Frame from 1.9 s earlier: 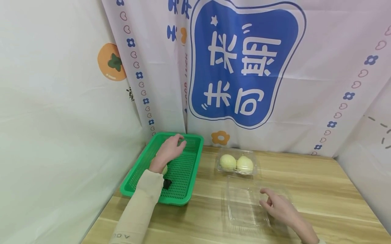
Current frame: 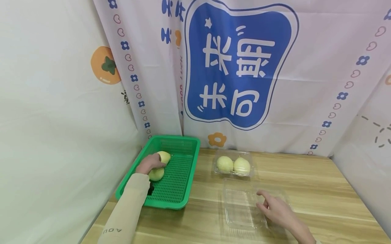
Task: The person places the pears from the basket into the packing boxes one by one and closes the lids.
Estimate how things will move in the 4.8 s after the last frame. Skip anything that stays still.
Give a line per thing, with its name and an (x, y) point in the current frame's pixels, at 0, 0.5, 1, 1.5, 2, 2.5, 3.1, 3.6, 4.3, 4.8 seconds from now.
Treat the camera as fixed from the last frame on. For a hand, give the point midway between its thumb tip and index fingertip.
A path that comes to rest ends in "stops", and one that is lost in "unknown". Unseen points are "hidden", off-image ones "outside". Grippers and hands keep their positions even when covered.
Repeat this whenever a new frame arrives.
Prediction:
pale yellow pear: (156, 174) (157, 174) (158, 174) (158, 173) (160, 172) (167, 163) (178, 156) (189, 153) (206, 157) (216, 165)
left hand: (158, 164) (158, 169) (159, 170) (159, 168) (161, 167) (168, 160) (176, 154) (188, 151) (205, 156) (214, 163)

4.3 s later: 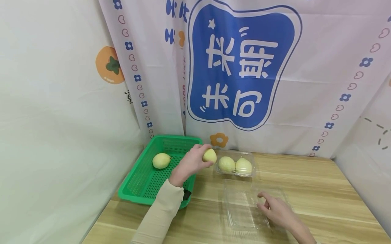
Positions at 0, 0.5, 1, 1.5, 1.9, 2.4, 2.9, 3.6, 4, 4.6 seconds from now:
pale yellow pear: (209, 157) (218, 164) (228, 172) (237, 180) (240, 186) (241, 190) stops
left hand: (207, 155) (216, 163) (226, 171) (235, 180) (238, 185) (239, 190) (238, 192) (233, 190) stops

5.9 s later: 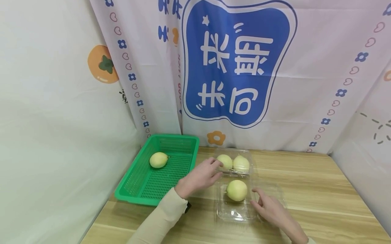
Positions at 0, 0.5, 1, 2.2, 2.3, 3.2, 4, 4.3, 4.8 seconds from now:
left hand: (217, 170) (216, 169) (211, 164) (191, 151) (190, 151) (179, 148) (173, 148) (171, 149) (169, 148)

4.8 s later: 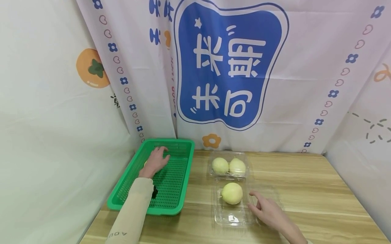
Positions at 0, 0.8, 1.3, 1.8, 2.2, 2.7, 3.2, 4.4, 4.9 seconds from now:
pale yellow pear: (149, 164) (152, 164) (153, 164) (155, 165) (158, 169) (159, 171) (159, 172) (161, 168) (162, 168)
left hand: (163, 152) (157, 157) (156, 158) (157, 160) (159, 166) (160, 168) (160, 167) (161, 162) (162, 161)

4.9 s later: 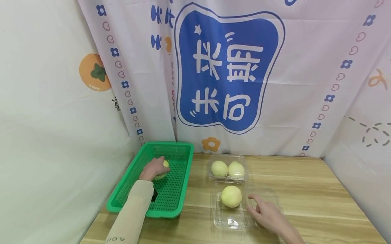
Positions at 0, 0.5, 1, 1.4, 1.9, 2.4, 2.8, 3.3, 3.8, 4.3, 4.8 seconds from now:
pale yellow pear: (162, 169) (163, 167) (167, 161) (171, 158) (175, 156) (184, 157) (191, 160) (198, 165) (205, 174) (213, 185) (223, 197)
left hand: (162, 163) (162, 162) (166, 158) (170, 157) (175, 155) (185, 156) (191, 159) (199, 165) (206, 173) (214, 184) (224, 197)

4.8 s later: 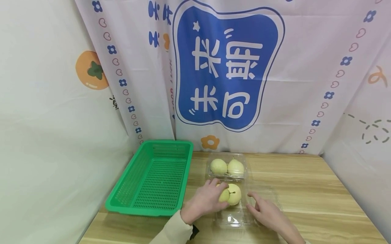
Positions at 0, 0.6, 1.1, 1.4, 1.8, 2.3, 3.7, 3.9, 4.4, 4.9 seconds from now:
pale yellow pear: (223, 196) (229, 202) (232, 204) (233, 205) (234, 208) (233, 211) (229, 211) stops
left hand: (223, 195) (229, 202) (233, 205) (233, 207) (233, 210) (233, 212) (218, 186) (216, 184) (213, 185) (207, 185)

